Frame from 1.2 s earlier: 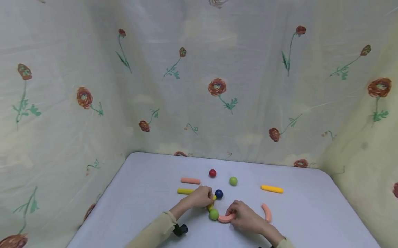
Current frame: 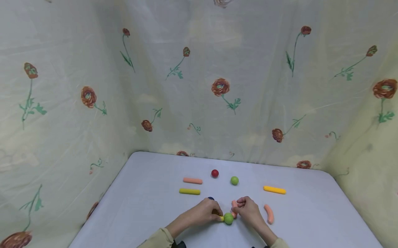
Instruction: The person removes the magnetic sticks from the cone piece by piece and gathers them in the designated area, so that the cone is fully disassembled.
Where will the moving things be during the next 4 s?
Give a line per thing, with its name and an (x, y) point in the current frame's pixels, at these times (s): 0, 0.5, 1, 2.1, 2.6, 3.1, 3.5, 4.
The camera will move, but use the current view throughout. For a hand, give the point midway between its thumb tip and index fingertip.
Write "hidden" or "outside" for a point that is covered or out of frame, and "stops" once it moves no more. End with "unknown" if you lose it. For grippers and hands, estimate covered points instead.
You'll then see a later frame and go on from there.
curved pink magnetic stick: (234, 209) (242, 209) (253, 208) stops
green magnetic ball: (228, 218) (228, 219) (228, 219) (231, 217) (246, 181) stops
left hand: (225, 212) (225, 212) (225, 212) (225, 212) (224, 213) (225, 213) (223, 206) (215, 196)
right hand: (238, 201) (246, 201) (256, 201) (231, 210) (247, 177) (246, 177) (245, 176) (220, 211)

